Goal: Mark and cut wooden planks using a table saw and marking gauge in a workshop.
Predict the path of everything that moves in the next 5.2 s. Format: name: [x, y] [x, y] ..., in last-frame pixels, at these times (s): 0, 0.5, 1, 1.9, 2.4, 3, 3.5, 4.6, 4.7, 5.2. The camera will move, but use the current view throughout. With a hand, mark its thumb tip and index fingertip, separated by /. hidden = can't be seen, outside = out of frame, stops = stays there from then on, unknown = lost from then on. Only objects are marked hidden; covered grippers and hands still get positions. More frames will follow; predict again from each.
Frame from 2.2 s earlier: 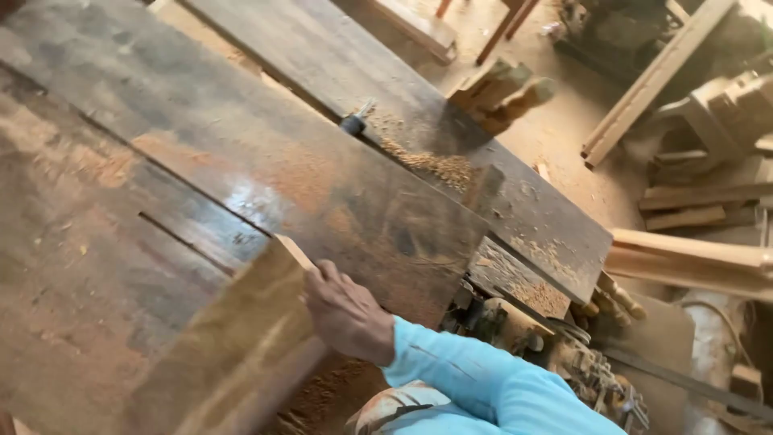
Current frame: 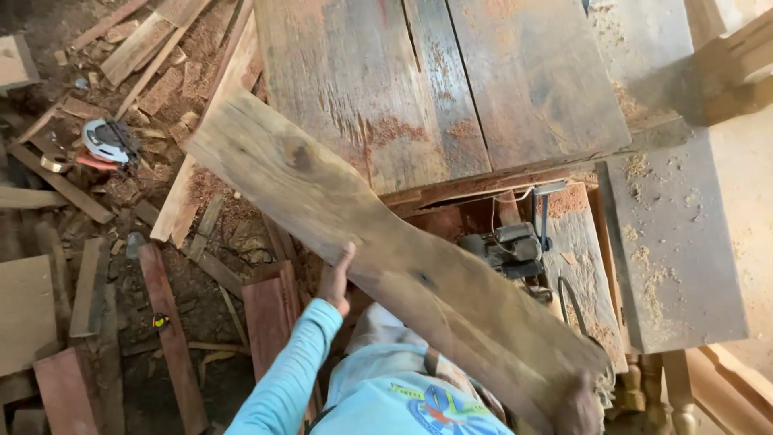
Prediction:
long wooden plank with knot: [399, 266] [555, 303] [528, 217] [438, 163] [331, 131] [343, 114] [263, 92] [260, 52] stops
left hand: [351, 250]/[351, 243] [518, 262]/[511, 256] [478, 369]/[475, 347] [305, 259]/[305, 255] [184, 190]/[190, 196] [236, 160]/[239, 174] [222, 124]/[225, 141] [237, 96]/[239, 104] [235, 96]/[237, 102] [231, 103]/[232, 108]

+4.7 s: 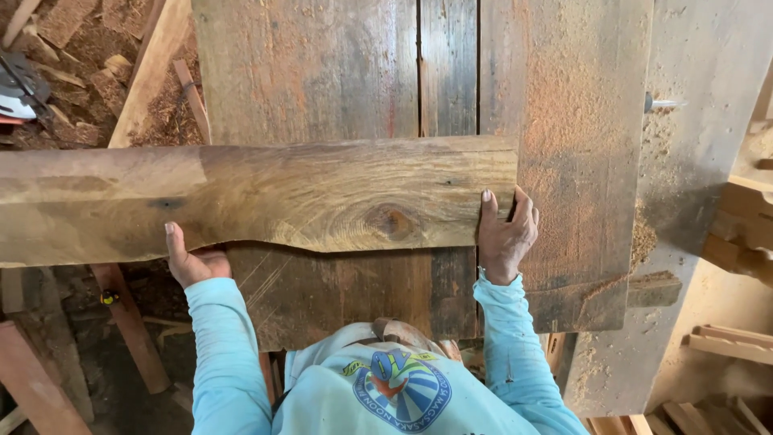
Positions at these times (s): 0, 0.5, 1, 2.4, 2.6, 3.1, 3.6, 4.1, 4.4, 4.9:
long wooden plank with knot: [208, 196] [213, 194] [210, 196] [197, 158] [197, 150] [197, 139] [196, 127] [192, 115] [191, 107] [185, 85]
left hand: [174, 226]/[176, 212] [169, 228]/[171, 212] [167, 227]/[169, 217] [162, 190]/[169, 180] [162, 181]/[168, 172] [160, 172]/[167, 164] [158, 162]/[165, 153] [159, 151]/[162, 148] [157, 142]/[159, 139] [151, 119]/[159, 118]
right hand: [486, 193]/[513, 190] [487, 192]/[514, 187] [484, 189]/[511, 183] [485, 149]/[508, 145] [484, 143]/[508, 139] [484, 129]/[509, 126] [485, 118]/[509, 115] [485, 106]/[510, 105] [485, 96]/[511, 95] [487, 75]/[514, 76]

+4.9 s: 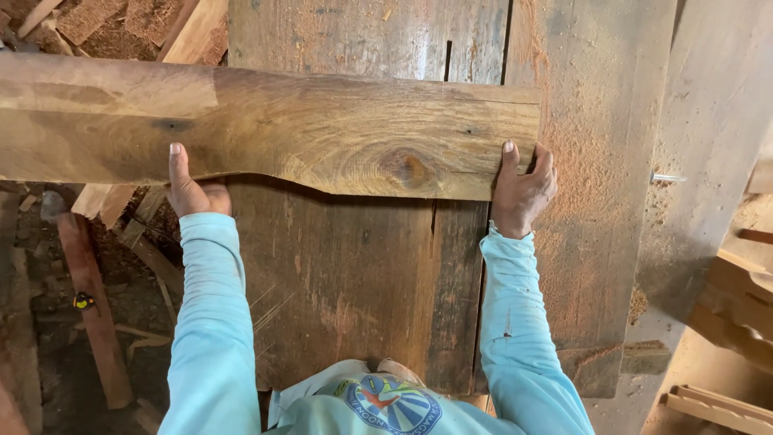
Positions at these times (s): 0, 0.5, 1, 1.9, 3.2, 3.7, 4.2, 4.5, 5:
long wooden plank with knot: [215, 122] [218, 92] [216, 33] [228, 111] [235, 208] [225, 199] [217, 197] [212, 193] [210, 183]
left hand: [173, 148]/[178, 143] [177, 118]/[177, 122] [179, 60]/[176, 70] [160, 142]/[169, 129] [184, 247]/[181, 235] [179, 240]/[185, 226] [179, 226]/[186, 215] [184, 218]/[189, 210] [182, 202]/[187, 196]
right hand: [509, 146]/[533, 148] [512, 118]/[535, 123] [520, 52]/[543, 59] [508, 127]/[540, 129] [493, 261]/[506, 258] [494, 245]/[509, 238] [495, 234]/[512, 225] [498, 228]/[515, 221] [499, 214]/[517, 206]

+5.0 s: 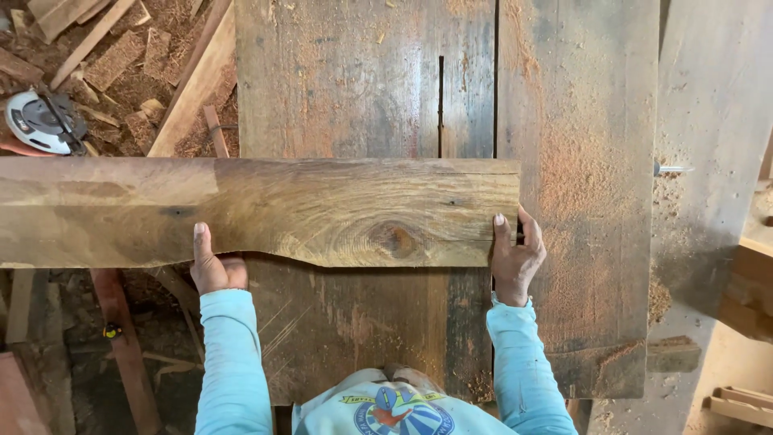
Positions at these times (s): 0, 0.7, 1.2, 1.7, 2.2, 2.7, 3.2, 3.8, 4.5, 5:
long wooden plank with knot: [223, 207] [222, 190] [222, 175] [222, 168] [221, 161] [220, 146] [219, 119] [212, 57] [250, 133] [210, 254]
left hand: [199, 226]/[204, 221] [199, 210]/[204, 208] [199, 199]/[202, 198] [199, 193]/[202, 192] [201, 186]/[199, 185] [198, 171]/[200, 173] [197, 145]/[195, 146] [193, 83]/[195, 90] [182, 163]/[198, 156] [189, 280]/[198, 266]
right hand: [500, 216]/[518, 207] [500, 200]/[519, 190] [502, 186]/[517, 178] [502, 176]/[519, 168] [502, 168]/[520, 160] [502, 152]/[521, 146] [502, 123]/[522, 119] [502, 44]/[515, 40] [496, 143]/[520, 135] [486, 281]/[504, 265]

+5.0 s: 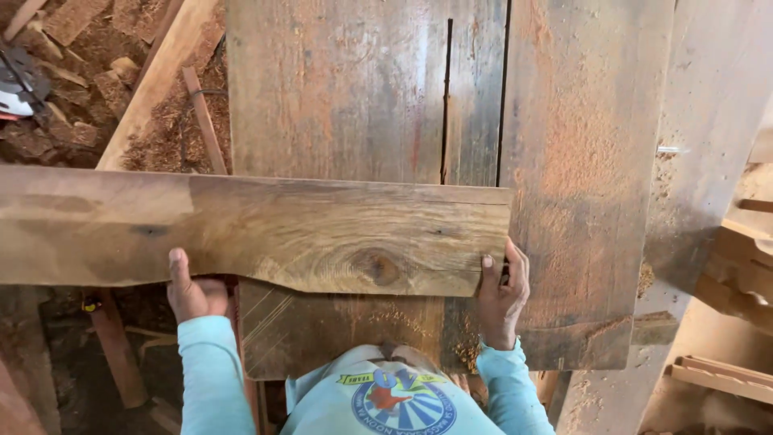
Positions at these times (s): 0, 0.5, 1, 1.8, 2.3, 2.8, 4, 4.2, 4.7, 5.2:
long wooden plank with knot: [199, 226] [220, 202] [220, 200] [205, 205] [201, 197] [200, 183] [201, 150] [200, 148] [200, 143] [202, 129]
left hand: [176, 253]/[185, 239] [200, 242]/[198, 231] [202, 237]/[203, 225] [199, 236]/[200, 227] [198, 221]/[205, 217] [199, 206]/[207, 203] [199, 175]/[197, 170] [198, 173]/[198, 171] [196, 167]/[196, 165] [195, 154]/[193, 153]
right hand: [488, 258]/[506, 242] [491, 234]/[499, 230] [494, 237]/[498, 238] [496, 224]/[506, 217] [498, 212]/[506, 206] [501, 198]/[509, 193] [504, 163]/[512, 161] [504, 161]/[512, 158] [505, 153]/[513, 151] [505, 139]/[513, 137]

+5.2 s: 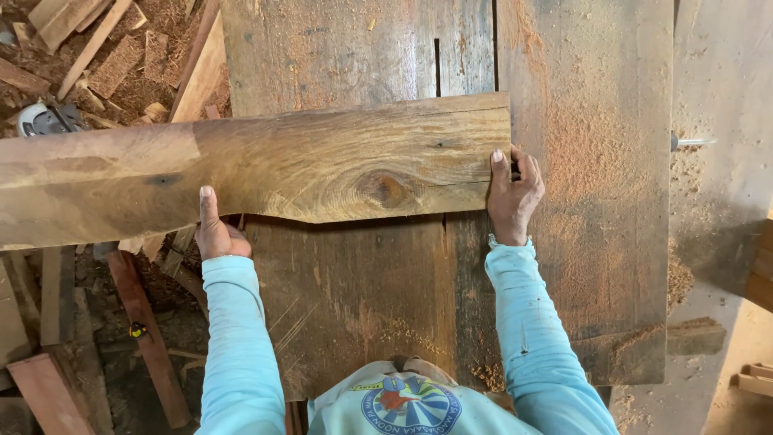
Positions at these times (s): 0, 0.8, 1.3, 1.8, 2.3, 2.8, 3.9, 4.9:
long wooden plank with knot: [205, 170] [201, 145] [197, 100] [183, 58] [228, 161] [218, 237] [230, 219] [205, 212]
left hand: [205, 191]/[206, 190] [202, 166]/[205, 164] [197, 120]/[200, 126] [182, 73]/[190, 87] [191, 185]/[194, 176] [208, 268]/[214, 254] [205, 256]/[203, 250] [195, 236]/[196, 223]
right hand: [498, 153]/[507, 149] [496, 122]/[504, 120] [496, 73]/[502, 71] outside [483, 180]/[501, 175] [491, 258]/[500, 251] [496, 248]/[500, 248] [496, 222]/[498, 219]

